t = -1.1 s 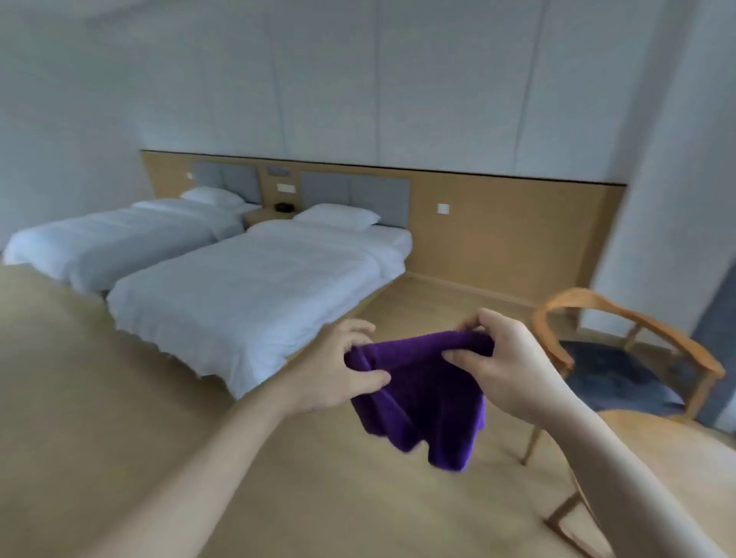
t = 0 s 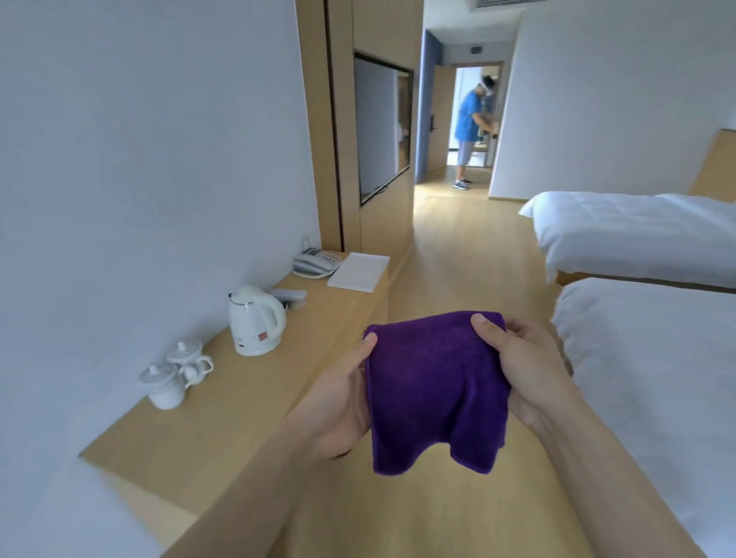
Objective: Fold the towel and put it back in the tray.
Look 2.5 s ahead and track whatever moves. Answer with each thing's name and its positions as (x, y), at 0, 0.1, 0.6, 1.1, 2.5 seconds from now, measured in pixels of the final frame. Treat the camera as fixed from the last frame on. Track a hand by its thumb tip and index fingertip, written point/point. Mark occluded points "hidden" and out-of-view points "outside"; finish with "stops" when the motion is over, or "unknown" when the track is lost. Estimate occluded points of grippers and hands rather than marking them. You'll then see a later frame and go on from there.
purple towel: (437, 385) (447, 354) (418, 300) (418, 242) (362, 269)
left hand: (379, 338)/(402, 341) (417, 329)/(421, 324) (408, 286)/(403, 275) (403, 233)/(399, 224) (358, 271)/(348, 277)
right hand: (469, 317)/(470, 320) (474, 289)/(471, 293) (435, 274)/(421, 283) (427, 228)/(429, 227) (364, 262)/(360, 264)

